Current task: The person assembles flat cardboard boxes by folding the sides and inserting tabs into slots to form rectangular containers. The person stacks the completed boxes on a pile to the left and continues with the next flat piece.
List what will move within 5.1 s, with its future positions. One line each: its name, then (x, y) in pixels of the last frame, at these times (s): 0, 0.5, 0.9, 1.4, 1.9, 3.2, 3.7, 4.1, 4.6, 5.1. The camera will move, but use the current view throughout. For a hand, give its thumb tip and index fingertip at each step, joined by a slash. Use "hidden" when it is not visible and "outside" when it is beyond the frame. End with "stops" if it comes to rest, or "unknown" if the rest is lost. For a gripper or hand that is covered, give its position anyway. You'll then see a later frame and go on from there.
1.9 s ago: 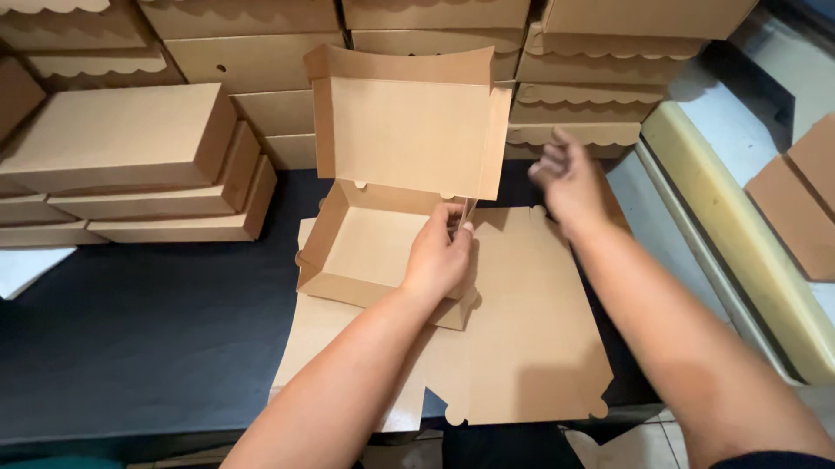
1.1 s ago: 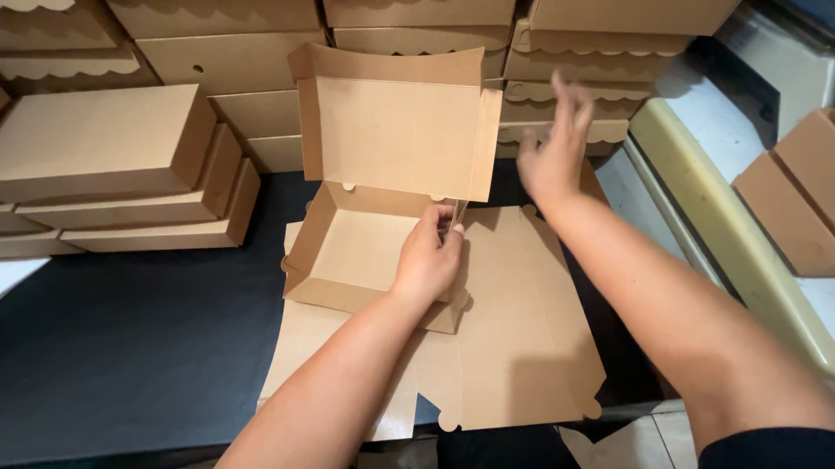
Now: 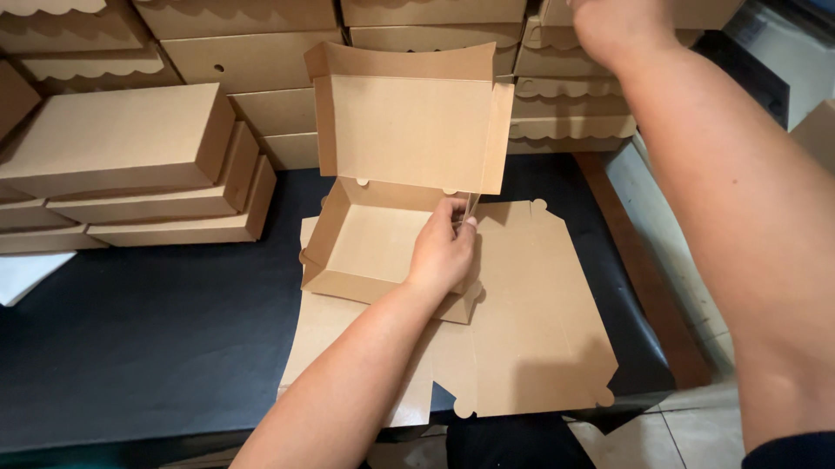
open cardboard box with hinged lid: (402, 191) (396, 192) (426, 200) (464, 227) (498, 293) (485, 286) stops
left hand: (472, 219)/(466, 206) (469, 215)/(463, 203) (500, 239)/(495, 214) (384, 147)/(385, 141) (366, 165)/(367, 165) (343, 160)/(345, 162) stops

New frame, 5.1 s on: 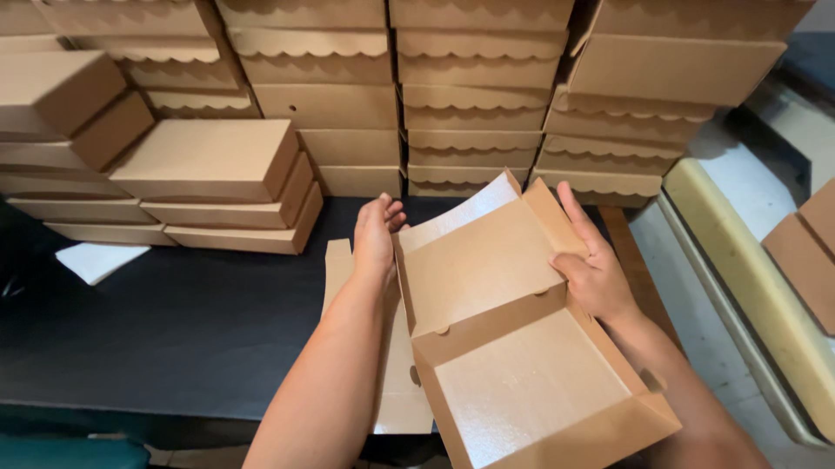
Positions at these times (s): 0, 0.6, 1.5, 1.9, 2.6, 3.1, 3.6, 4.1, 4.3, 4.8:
left hand: (383, 198)/(390, 199) (384, 196)/(390, 199) (386, 199)/(391, 201) (385, 200)/(391, 202) (385, 202)/(389, 204) (389, 217)/(389, 206) stops
right hand: (555, 259)/(561, 189) (552, 258)/(559, 189) (551, 264)/(541, 205) (550, 265)/(533, 224) (549, 265)/(531, 226) (548, 266)/(531, 230) (548, 267)/(532, 238) (545, 265)/(527, 235) stops

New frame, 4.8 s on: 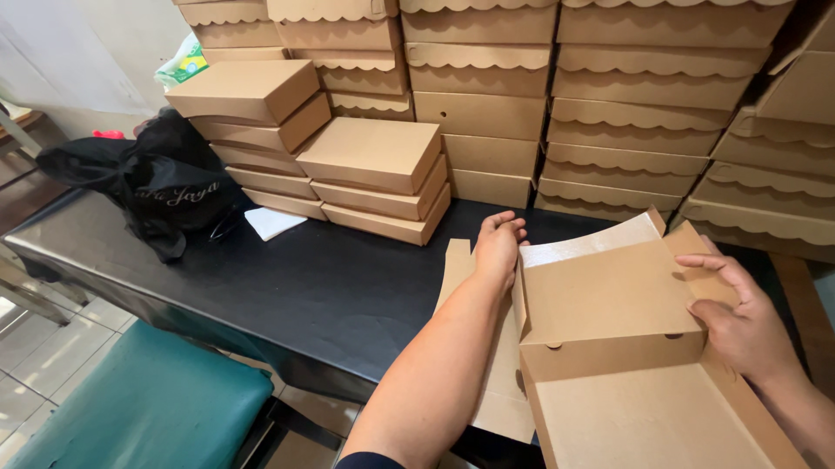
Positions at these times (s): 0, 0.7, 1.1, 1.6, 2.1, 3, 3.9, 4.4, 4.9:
stack of three closed cardboard boxes: (377, 177) (377, 177) (377, 177) (377, 177) (377, 177) (376, 175) (360, 202) (352, 210) (352, 210)
left hand: (514, 223)/(513, 212) (515, 223)/(513, 212) (515, 223)/(513, 212) (515, 224)/(513, 213) (511, 225)/(502, 213) (463, 203)/(460, 189) (476, 204)/(429, 209) (466, 204)/(422, 217) (467, 201)/(425, 216)
right hand: (693, 306)/(678, 265) (694, 306)/(680, 270) (692, 305)/(679, 272) (693, 307)/(678, 275) (691, 306)/(681, 277) (684, 309)/(674, 282) (691, 306)/(677, 275) (692, 306)/(678, 276) (686, 310)/(669, 280)

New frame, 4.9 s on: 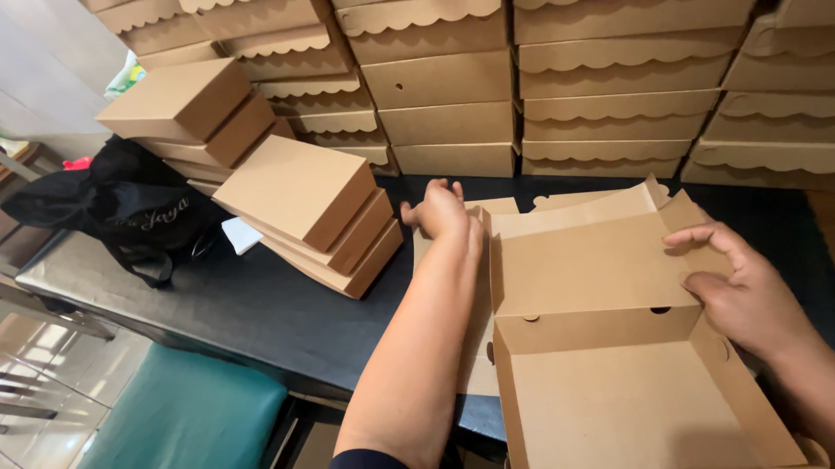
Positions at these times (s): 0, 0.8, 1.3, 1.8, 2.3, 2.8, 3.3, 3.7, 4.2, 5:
open cardboard box with hinged lid: (608, 326) (612, 319) (607, 294) (613, 342) (618, 315) (626, 318) (628, 316) (625, 318) (624, 323) (676, 290)
left hand: (443, 185)/(404, 205) (664, 217)/(661, 170) (834, 383)/(833, 361) (727, 304)/(753, 262) (531, 218)/(538, 202) (518, 216)/(519, 196) (522, 221)/(511, 201) (520, 220)/(508, 202) (515, 215)/(503, 198) (524, 266)/(508, 235)
right hand: (687, 282)/(667, 251) (677, 269)/(672, 237) (711, 252)/(671, 230) (699, 249)/(672, 225) (683, 273)/(663, 240) (695, 274)/(678, 254) (693, 274)/(671, 245) (691, 277)/(671, 249) (697, 280)/(680, 250) (790, 252)/outside

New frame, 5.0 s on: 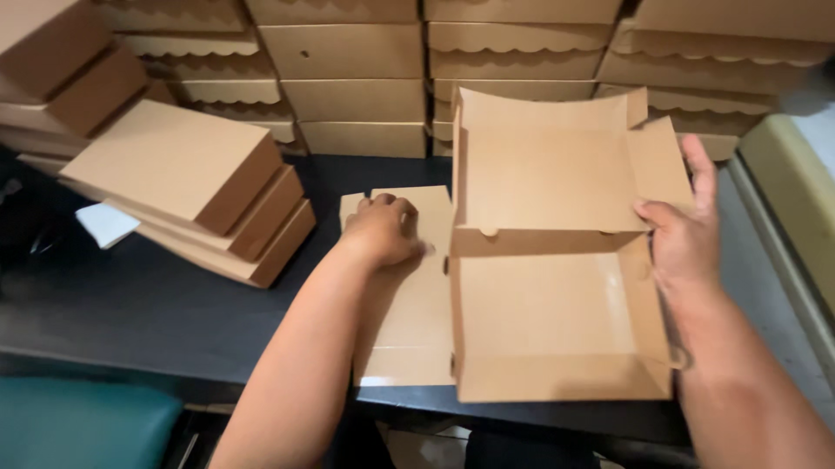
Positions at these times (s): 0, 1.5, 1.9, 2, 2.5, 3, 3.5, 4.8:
open cardboard box with hinged lid: (558, 248) (495, 332) (482, 309) (475, 299) (457, 268) (458, 239) (546, 191) (492, 134)
flat unfolded cardboard blanks: (424, 300) (424, 300) (424, 300) (424, 300) (424, 300) (424, 300) (412, 273) (496, 300)
right hand: (641, 207)/(679, 143) (436, 229)/(428, 216) unknown

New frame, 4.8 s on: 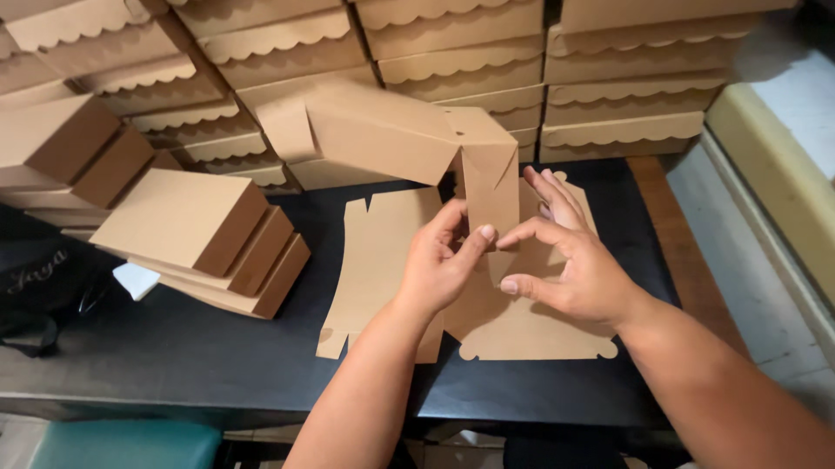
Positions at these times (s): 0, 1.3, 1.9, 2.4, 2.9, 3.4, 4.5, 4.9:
open cardboard box with hinged lid: (437, 146) (444, 174) (433, 187) (435, 204) (434, 208) (434, 211) stops
left hand: (489, 230)/(491, 214) (485, 237)/(489, 220) (477, 230)/(493, 221) (495, 246)/(504, 226) (497, 248)/(505, 235) (504, 256)/(510, 236) (506, 261)/(511, 237) (511, 261)/(517, 240)
right hand: (505, 287)/(502, 249) (514, 272)/(517, 263) (513, 266)/(518, 258) (524, 240)/(532, 244) (529, 235)/(536, 234) (525, 238)/(538, 239) (532, 236)/(534, 229) (522, 239)/(536, 217)

